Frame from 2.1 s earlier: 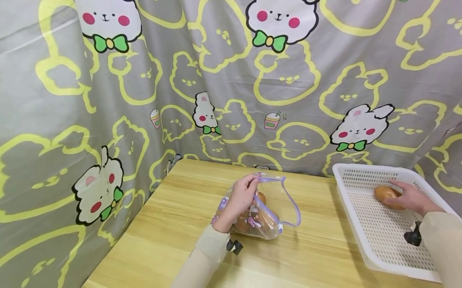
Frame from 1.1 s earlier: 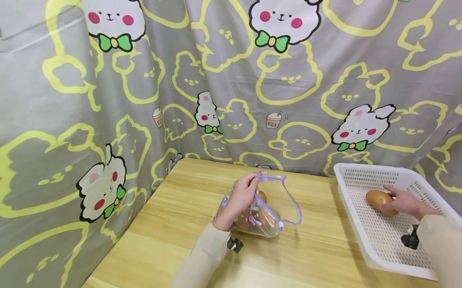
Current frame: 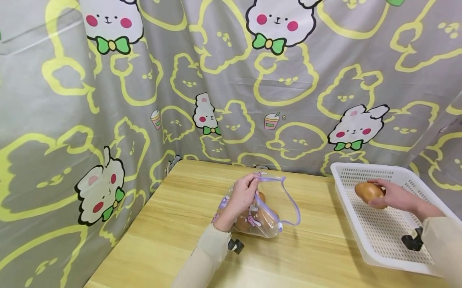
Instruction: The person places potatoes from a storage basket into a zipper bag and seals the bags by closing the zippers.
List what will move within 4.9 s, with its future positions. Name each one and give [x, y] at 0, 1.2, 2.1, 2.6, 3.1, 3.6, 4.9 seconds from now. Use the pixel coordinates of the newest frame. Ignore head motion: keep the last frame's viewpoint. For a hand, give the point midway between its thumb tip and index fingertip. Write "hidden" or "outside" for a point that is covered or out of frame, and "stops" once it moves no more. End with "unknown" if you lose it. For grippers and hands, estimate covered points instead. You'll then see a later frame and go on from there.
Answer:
brown potato: [370, 193] [337, 196] [307, 200] [292, 203] [282, 205] [278, 205] [271, 198]
right hand: [370, 194] [337, 198] [307, 201] [292, 204] [280, 208] [276, 208] [275, 202]

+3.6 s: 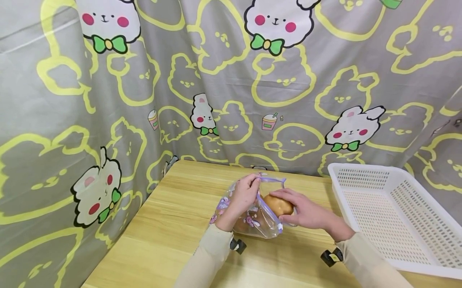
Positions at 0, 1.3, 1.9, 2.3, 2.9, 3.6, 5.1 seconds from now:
brown potato: [276, 206] [269, 198] [268, 199] [268, 199] [266, 188] [253, 180] [278, 193]
clear cartoon-print zipper bag with purple zip: [255, 213] [254, 211] [253, 211] [254, 210] [259, 203] [261, 205] [276, 206]
left hand: [262, 183] [262, 179] [261, 178] [261, 178] [256, 172] [251, 165] [248, 173]
right hand: [274, 208] [273, 203] [277, 202] [275, 220] [285, 206] [297, 186] [319, 174]

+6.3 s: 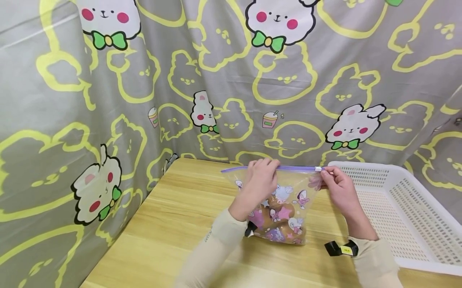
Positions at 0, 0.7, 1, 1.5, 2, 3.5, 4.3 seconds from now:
clear cartoon-print zipper bag with purple zip: [278, 205] [279, 208] [279, 208] [280, 208] [279, 208] [288, 211] [288, 213]
left hand: [279, 169] [315, 169] [319, 173] [319, 174] [317, 172] [304, 175] [267, 175]
right hand: [322, 174] [326, 174] [324, 175] [326, 175] [326, 173] [333, 176] [338, 179]

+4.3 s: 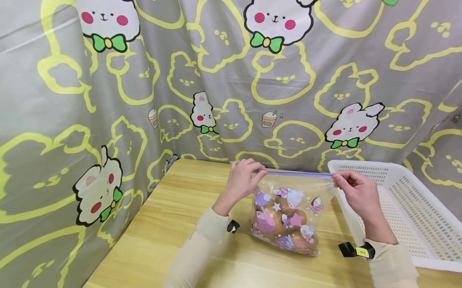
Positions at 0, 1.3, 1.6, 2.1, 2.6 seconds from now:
clear cartoon-print zipper bag with purple zip: [288, 212] [276, 212] [275, 209] [274, 206] [273, 205]
left hand: [267, 174] [240, 166] [242, 163] [242, 168] [245, 174]
right hand: [337, 178] [321, 174] [314, 168] [310, 167] [306, 170]

